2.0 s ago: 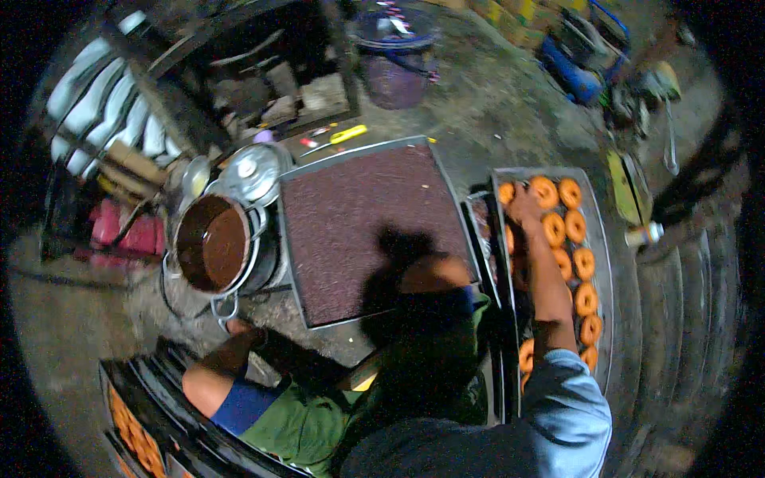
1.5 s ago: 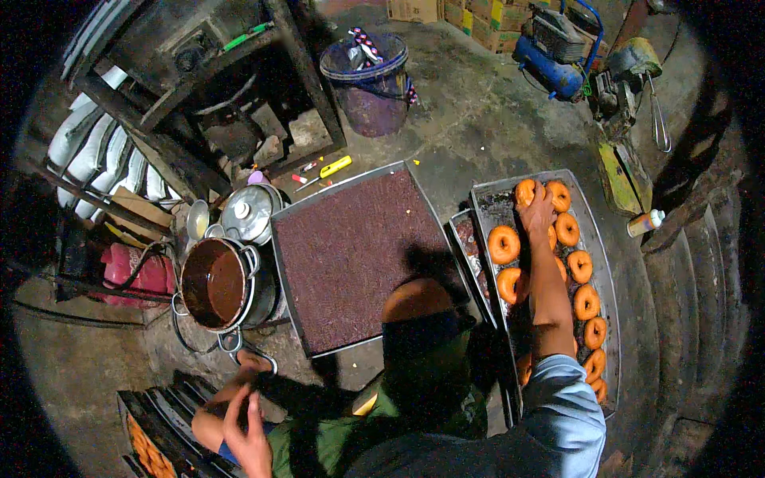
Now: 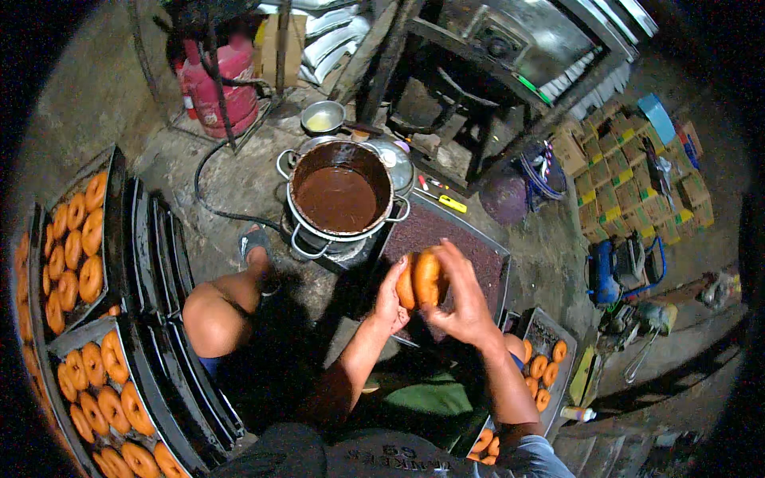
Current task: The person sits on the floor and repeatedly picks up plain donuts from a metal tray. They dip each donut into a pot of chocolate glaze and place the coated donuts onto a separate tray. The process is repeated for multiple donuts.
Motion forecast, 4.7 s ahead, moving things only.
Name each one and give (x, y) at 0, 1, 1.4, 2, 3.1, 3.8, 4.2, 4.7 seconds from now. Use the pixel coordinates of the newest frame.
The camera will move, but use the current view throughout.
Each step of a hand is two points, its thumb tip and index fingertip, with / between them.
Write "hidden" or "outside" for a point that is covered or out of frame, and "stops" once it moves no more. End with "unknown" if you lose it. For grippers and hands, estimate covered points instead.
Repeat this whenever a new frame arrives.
ring donut: (406, 282) (427, 267) (413, 280) (396, 271) (295, 257) (291, 251) (353, 234) (466, 268)
ring donut: (428, 278) (441, 293) (454, 277) (415, 278) (322, 202) (341, 192) (423, 205) (512, 245)
left hand: (400, 257)/(423, 257) (406, 267)/(423, 258) (393, 259)/(423, 245) (376, 258)/(401, 245) (267, 261)/(285, 240) (262, 262)/(280, 238) (318, 225)/(343, 214) (444, 240)/(466, 235)
right hand: (430, 307)/(441, 250) (435, 322)/(456, 267) (446, 307)/(475, 245) (411, 303)/(430, 247) (333, 202)/(322, 185) (342, 184)/(338, 179) (446, 211)/(427, 190) (500, 261)/(518, 236)

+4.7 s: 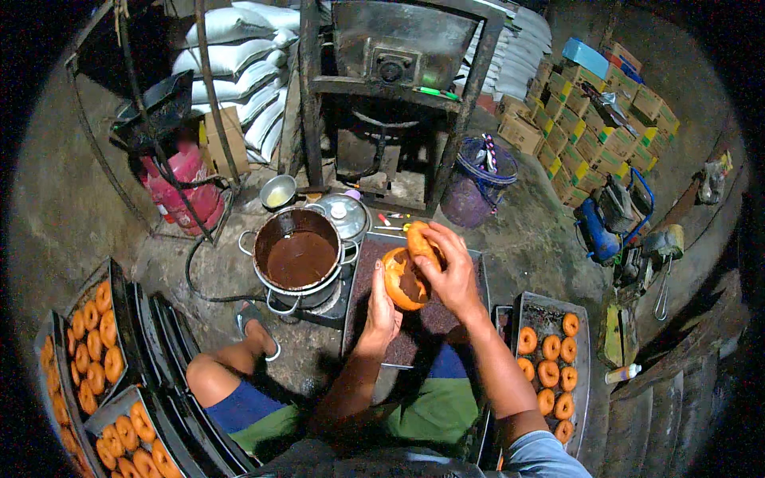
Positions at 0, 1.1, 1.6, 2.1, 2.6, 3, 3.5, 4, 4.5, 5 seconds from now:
ring donut: (404, 281) (439, 262) (394, 296) (399, 298) (426, 284) (500, 293) (548, 318) stops
ring donut: (422, 245) (455, 248) (434, 293) (486, 297) (522, 317) (530, 313) stops
ring donut: (570, 324) (570, 324) (570, 324) (570, 324) (570, 324) (570, 324) (570, 324) (573, 338) (477, 288) (360, 282)
ring donut: (569, 349) (569, 349) (569, 349) (569, 349) (569, 349) (569, 349) (569, 349) (539, 322) (490, 281) (369, 275)
left hand: (372, 263)/(396, 252) (421, 246)/(440, 243) (399, 305)/(388, 288) (401, 309)/(399, 298) (409, 276)/(414, 275) (479, 281)/(486, 285) (445, 299)/(444, 300) (405, 310)/(404, 309) (434, 280)/(454, 284) (342, 272)/(354, 258)
right hand: (420, 263)/(430, 235) (456, 261)/(462, 249) (436, 298)/(438, 292) (497, 300)/(493, 298) (537, 311)/(535, 315) (511, 296)/(498, 294) (559, 321)/(558, 319) (564, 342)/(578, 342) (480, 297)/(491, 285) (374, 277)/(370, 255)

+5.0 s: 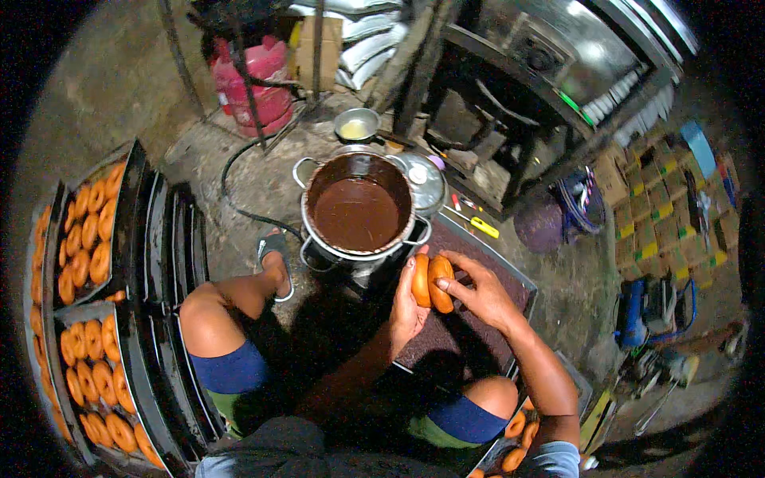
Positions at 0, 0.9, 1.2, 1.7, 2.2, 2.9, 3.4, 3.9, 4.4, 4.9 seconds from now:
ring donut: (422, 280) (270, 242) (282, 237) (368, 227) (480, 278) (460, 298) (441, 319) (465, 309) (549, 398) (556, 414)
ring donut: (441, 283) (348, 234) (379, 214) (392, 225) (505, 254) (499, 306) (486, 318) (568, 400) (571, 394) (571, 394)
left hand: (407, 259)/(425, 246) (244, 243)/(258, 219) (253, 241)/(271, 217) (341, 211)/(366, 207) (473, 250)/(486, 256) (470, 308)/(475, 296) (432, 326)/(437, 322) (457, 301)/(459, 296) (553, 380)/(551, 386) (529, 403)/(532, 396)
right hand: (444, 285)/(448, 254) (342, 235)/(336, 224) (377, 206)/(361, 201) (404, 240)/(401, 207) (506, 270)/(519, 246) (508, 311)/(504, 304) (495, 325)/(490, 322) (571, 406)/(569, 403) (556, 413)/(553, 408) (560, 428)/(555, 427)

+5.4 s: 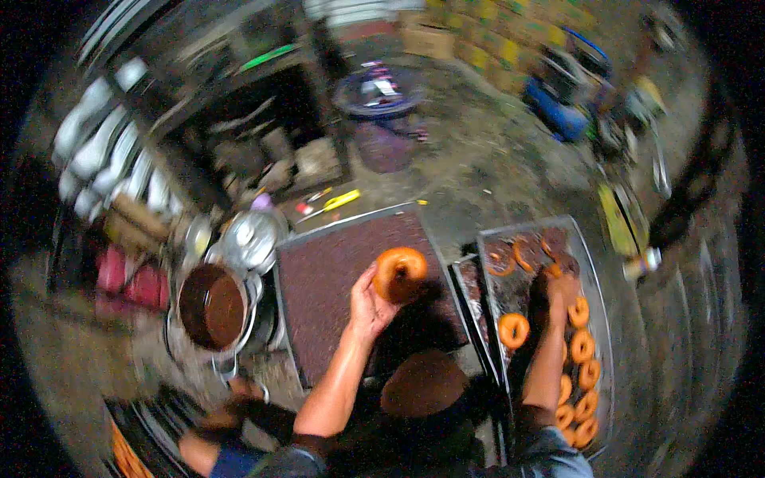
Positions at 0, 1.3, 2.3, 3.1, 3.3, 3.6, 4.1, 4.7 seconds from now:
ring donut: (399, 274) (193, 380) (289, 276) (321, 305) (328, 309) (352, 317) (361, 302) (469, 280)
ring donut: (553, 272) (231, 320) (294, 287) (366, 268) (367, 281) (400, 269) (517, 291) hidden
left hand: (374, 265)/(396, 258) (184, 406)/(176, 383) (272, 277)/(285, 255) (334, 302)/(321, 291) (342, 314)/(325, 300) (359, 327)/(356, 313) (361, 312)/(361, 300) (444, 272)/(455, 270)
right hand: (552, 273)/(566, 274) (232, 324)/(222, 317) (307, 296)/(292, 268) (373, 276)/(373, 271) (371, 293)/(370, 287) (415, 270)/(413, 269) (532, 289)/(526, 293) (495, 273)/(484, 271)

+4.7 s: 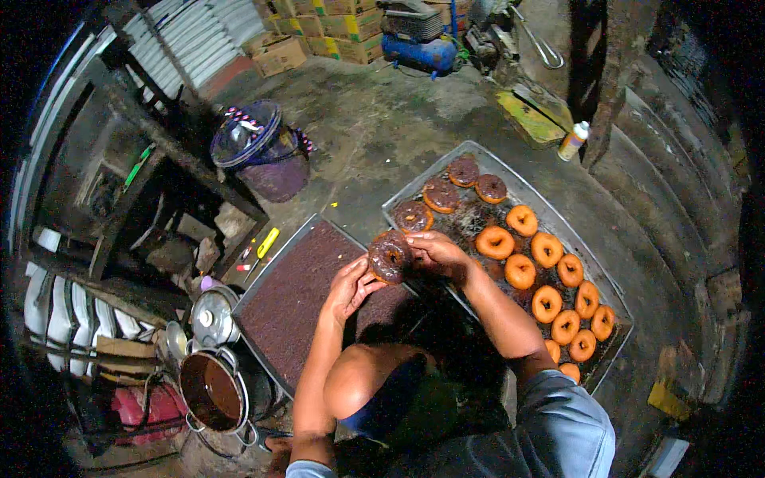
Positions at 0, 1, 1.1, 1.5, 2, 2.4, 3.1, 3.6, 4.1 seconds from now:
ring donut: (390, 256) (435, 248) stops
ring donut: hidden (466, 273) (456, 264) (291, 326) (237, 400) (238, 467) (229, 430) (251, 353) (260, 320)
ring donut: (495, 243) (476, 267) (463, 257) (278, 298) (208, 380) (233, 395) (213, 381) (215, 358) (253, 328)
left hand: (362, 262)/(373, 254) (317, 329)/(318, 318) (319, 319)/(325, 308) (259, 333)/(278, 305) (219, 423)/(215, 396) outside/(223, 471) (224, 461)/(216, 441) (219, 377)/(221, 356) (231, 340)/(237, 319)
right hand: (411, 236)/(402, 239) (473, 268)/(482, 253) (457, 263)/(459, 246) (295, 313)/(277, 289) (213, 389)/(187, 373) (234, 392)/(222, 396) (204, 385)/(197, 384) (227, 365)/(197, 356) (267, 340)/(236, 334)

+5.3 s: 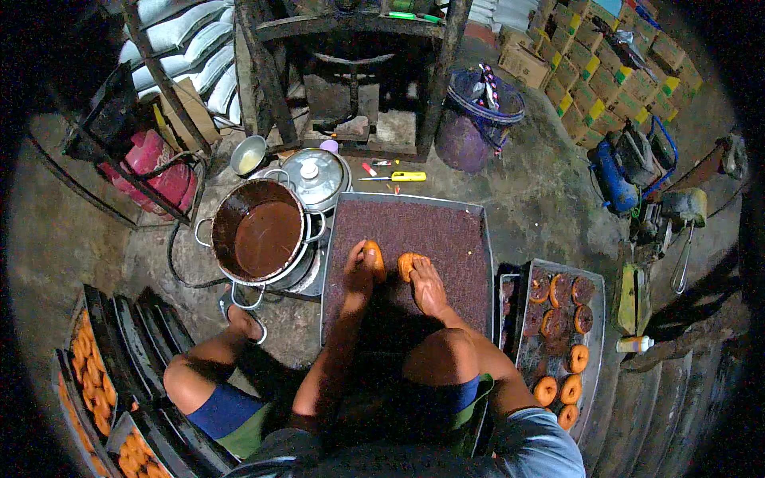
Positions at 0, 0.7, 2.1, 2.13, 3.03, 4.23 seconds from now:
ring donut: (372, 261) (372, 260) (514, 353) (514, 353) hidden hidden
ring donut: (410, 266) (550, 333) (545, 356) (545, 356) hidden hidden
ring donut: (578, 357) (578, 357) (580, 356) (582, 360) (348, 279) (196, 300)
ring donut: (571, 388) (571, 388) hidden hidden (369, 268) (261, 244)
left hand: (373, 252)/(368, 243) (385, 273)/(381, 269) (404, 277)/(405, 268) (399, 275)/(400, 266) (337, 260)/(366, 248) (189, 314)/(196, 289)
right hand: (418, 272)/(415, 265) (559, 341)/(555, 339) (570, 365)/(588, 355) (572, 367)/(591, 358) (374, 262)/(374, 239) (256, 226)/(249, 232)

